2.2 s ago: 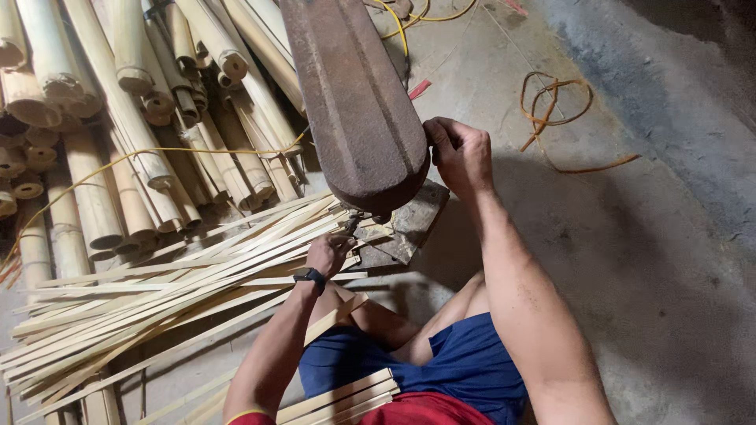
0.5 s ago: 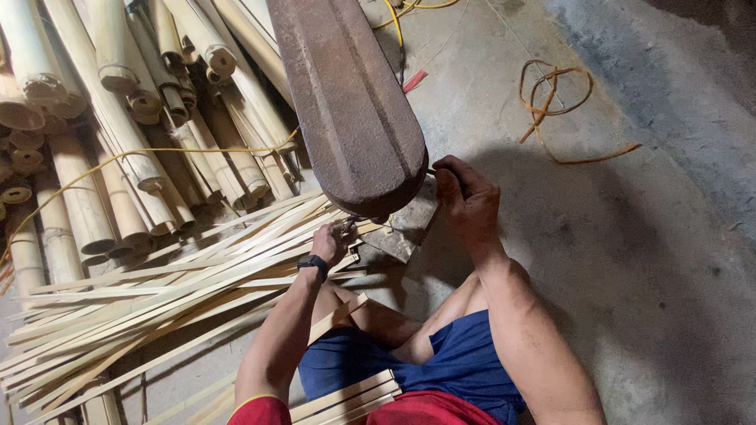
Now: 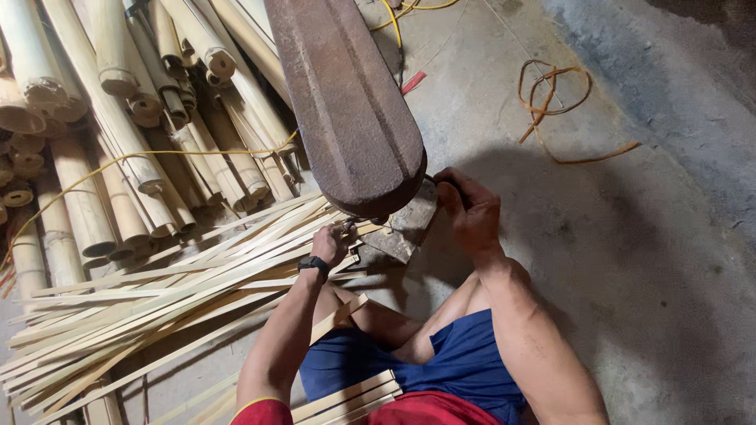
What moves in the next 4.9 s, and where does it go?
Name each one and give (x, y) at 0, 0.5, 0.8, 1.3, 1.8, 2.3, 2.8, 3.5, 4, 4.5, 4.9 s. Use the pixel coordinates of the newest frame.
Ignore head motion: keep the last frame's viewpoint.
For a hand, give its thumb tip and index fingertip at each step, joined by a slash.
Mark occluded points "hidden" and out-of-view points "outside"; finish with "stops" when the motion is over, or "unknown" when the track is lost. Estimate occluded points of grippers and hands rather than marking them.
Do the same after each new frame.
drill press feed lever: (435, 181) (437, 184) (428, 140) (427, 139) (428, 142) (428, 144) (427, 147) (436, 168) (434, 175) (432, 179) (423, 134)
thin bamboo strip: (220, 385) (220, 385) (220, 385) (218, 390) (223, 341) (217, 288) (212, 286) (216, 285) (213, 287) (210, 288) (207, 291)
left hand: (354, 231)/(349, 230) (355, 231)/(349, 232) (355, 234)/(350, 233) (332, 316)/(334, 308) (345, 261)/(341, 256) (353, 233)/(346, 235) (352, 231)/(345, 233) (354, 234)/(344, 237) (353, 234)/(345, 233) (353, 233)/(345, 234) (345, 238)/(343, 233)
right hand: (439, 183)/(435, 182) (442, 191)/(438, 188) (427, 111)/(419, 117) (423, 114)/(418, 120) (424, 119)/(418, 122) (427, 124)/(421, 125) (427, 126)/(420, 128) (440, 166)/(436, 158) (442, 176)/(435, 173) (441, 184)/(434, 180) (419, 110)/(413, 117)

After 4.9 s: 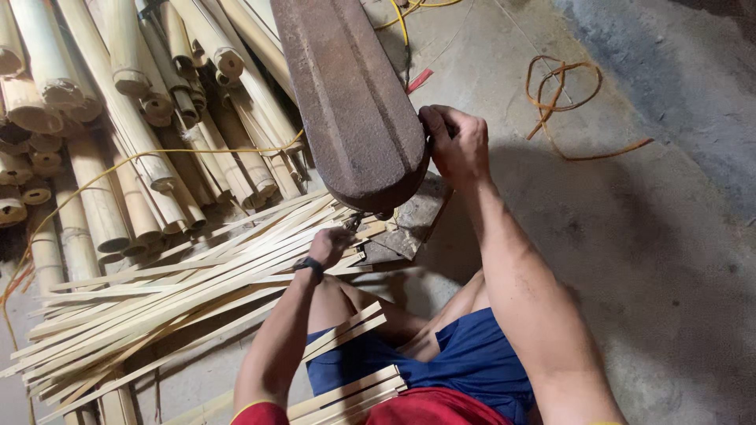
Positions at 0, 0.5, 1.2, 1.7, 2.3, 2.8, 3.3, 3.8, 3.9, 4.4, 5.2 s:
drill press feed lever: (430, 135) (432, 138) (427, 138) (430, 146) (436, 171) (438, 182) (431, 129) (430, 133) (430, 133) (431, 138) (435, 148)
thin bamboo strip: (228, 391) (230, 382) (223, 290) (224, 286) (221, 287) (219, 290) (210, 299) hidden hidden hidden hidden
thin bamboo strip: (230, 398) (230, 398) (230, 398) (230, 398) (230, 398) (230, 398) (230, 398) (214, 380) (211, 366) (218, 295) (222, 289)
left hand: (353, 239)/(351, 234) (345, 315)/(346, 312) (358, 229)/(352, 226) (357, 230)/(351, 234) (357, 231)/(351, 233) (360, 232)/(350, 230) (328, 243)/(332, 237) (353, 289)/(352, 287) (351, 267)/(348, 268) (368, 227)/(358, 224) (370, 228)/(363, 221)
right hand: (426, 111)/(420, 118) (428, 115)/(426, 114) (424, 119)/(422, 117) (432, 131)/(424, 135) (441, 170)/(436, 170) (444, 187)/(438, 180) (425, 108)/(423, 110) (424, 107)/(419, 111) (424, 108)/(417, 111) (426, 112)/(421, 116) (436, 128)/(431, 130)

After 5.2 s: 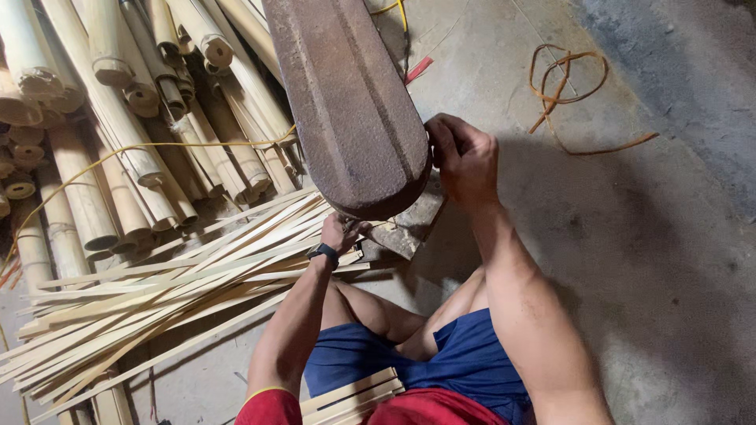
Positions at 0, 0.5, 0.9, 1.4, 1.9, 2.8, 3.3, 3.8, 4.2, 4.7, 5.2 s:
drill press feed lever: (432, 144) (436, 165) (437, 171) (436, 178) (436, 150) (429, 132) (422, 136) (432, 140) (431, 141) (427, 140) (433, 143)
bunch of thin bamboo strips: (327, 405) (327, 405) (327, 405) (327, 405) (327, 405) outside (241, 408) (241, 396) (224, 383) stops
thin bamboo strip: hidden hidden hidden hidden hidden hidden hidden hidden (197, 334) (221, 319) (223, 305)
left hand: (366, 224)/(358, 217) (364, 222)/(358, 215) (365, 223)/(357, 218) (366, 223)/(355, 221) (366, 223)/(355, 219) (313, 411)/(306, 377) (336, 328)/(324, 308) (314, 323)/(317, 321) (317, 262)/(312, 253) (341, 239)/(336, 234) (343, 237)/(339, 231)
right hand: (434, 123)/(428, 125) (442, 161)/(435, 155) (442, 171)/(437, 168) (445, 183)/(439, 179) (442, 138)/(434, 149) (423, 99)/(416, 118) (425, 115)/(418, 120) (433, 120)/(424, 125) (433, 124)/(426, 128) (432, 127)/(424, 130) (436, 129)/(429, 129)

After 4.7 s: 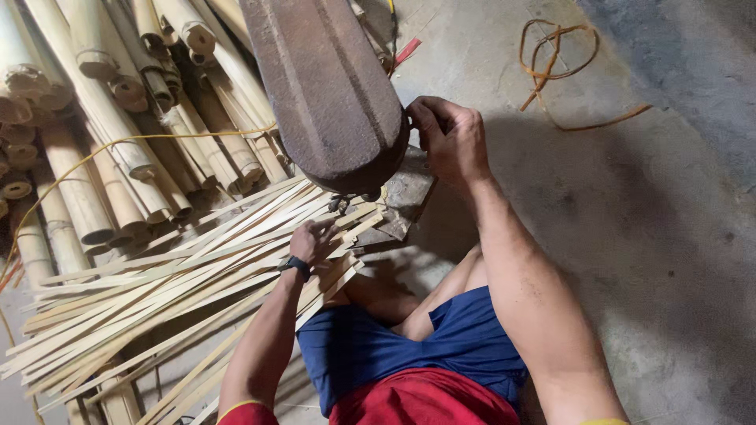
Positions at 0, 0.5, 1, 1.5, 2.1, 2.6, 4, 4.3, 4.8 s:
drill press feed lever: (412, 120) (418, 123) (422, 141) (422, 148) (420, 137) (413, 101) (416, 109) (420, 123) (422, 145)
thin bamboo strip: (219, 307) (220, 293) (219, 294) (220, 287) (216, 290) (173, 272) hidden hidden hidden
left hand: (336, 227)/(332, 223) (339, 225)/(335, 220) (338, 222)/(332, 218) (349, 213)/(346, 213) (348, 214)/(348, 210) (305, 215)/(303, 199) (352, 210)/(343, 210) stops
right hand: (416, 107)/(409, 110) (420, 108)/(414, 109) (429, 133)/(422, 136) (429, 146)/(422, 152) (426, 126)/(416, 130) (402, 69)/(401, 76) (412, 80)/(407, 83) (424, 105)/(418, 116) (431, 141)/(424, 138)

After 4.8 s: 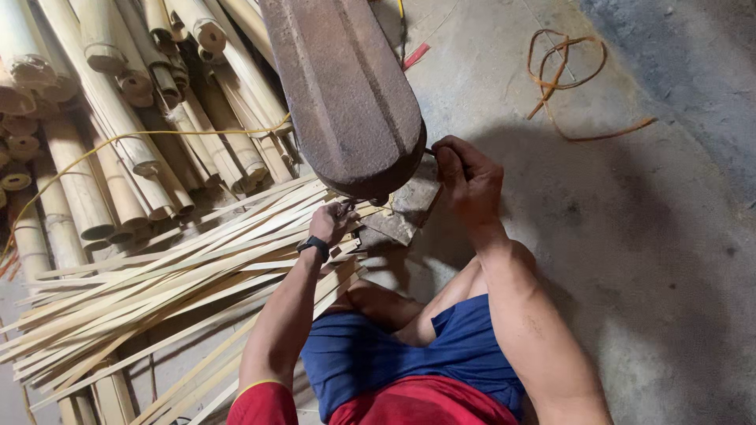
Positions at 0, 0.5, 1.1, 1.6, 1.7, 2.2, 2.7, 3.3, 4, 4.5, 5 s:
drill press feed lever: (432, 152) (432, 162) (424, 112) (427, 119) (427, 117) (422, 120) (429, 130) (432, 154) (433, 162) (425, 115) (427, 115)
thin bamboo strip: hidden hidden hidden (216, 343) (218, 332) (212, 284) (215, 283) (214, 283) (215, 283) (187, 282) hidden
left hand: (356, 214)/(343, 218) (356, 216)/(343, 218) (334, 218)/(329, 217) (317, 252)/(318, 250) (325, 237)/(326, 235) (351, 217)/(342, 216) (354, 218)/(344, 217) (355, 218)/(345, 216) (354, 218)/(343, 218) (330, 222)/(323, 216) (325, 270)/(325, 267)
right hand: (442, 149)/(434, 145) (444, 166)/(436, 171) (420, 82)/(414, 97) (422, 87)/(417, 92) (422, 87)/(416, 95) (419, 91)/(414, 98) (431, 106)/(424, 114) (440, 152)/(433, 151) (443, 165)/(433, 166) (423, 87)/(417, 91) (423, 92)/(418, 96)

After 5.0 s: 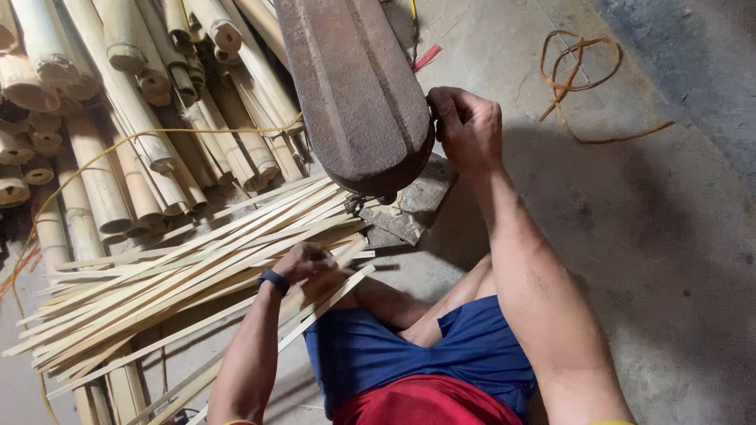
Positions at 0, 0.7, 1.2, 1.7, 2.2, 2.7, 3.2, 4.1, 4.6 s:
drill press feed lever: (435, 117) (434, 121) (433, 124) (438, 151) (439, 157) (437, 151) (434, 145) (431, 107) (433, 110)
thin bamboo strip: (227, 352) (220, 279) (222, 276) (222, 275) (221, 276) (222, 276) (219, 277) hidden hidden
thin bamboo strip: hidden hidden hidden hidden hidden hidden hidden (226, 373) (216, 314)
left hand: (331, 270)/(331, 267) (355, 219)/(347, 220) (357, 217)/(350, 217) (358, 218)/(351, 218) (357, 218)/(350, 219) (356, 218)/(348, 220) (355, 219)/(349, 214) (333, 275)/(332, 270) (343, 243)/(344, 242)
right hand: (431, 93)/(427, 97) (433, 97)/(426, 103) (432, 100)/(427, 103) (446, 147)/(439, 147) (448, 157)/(439, 158) (446, 149)/(437, 152) (443, 140)/(435, 141) (423, 77)/(421, 97) (428, 82)/(422, 101)

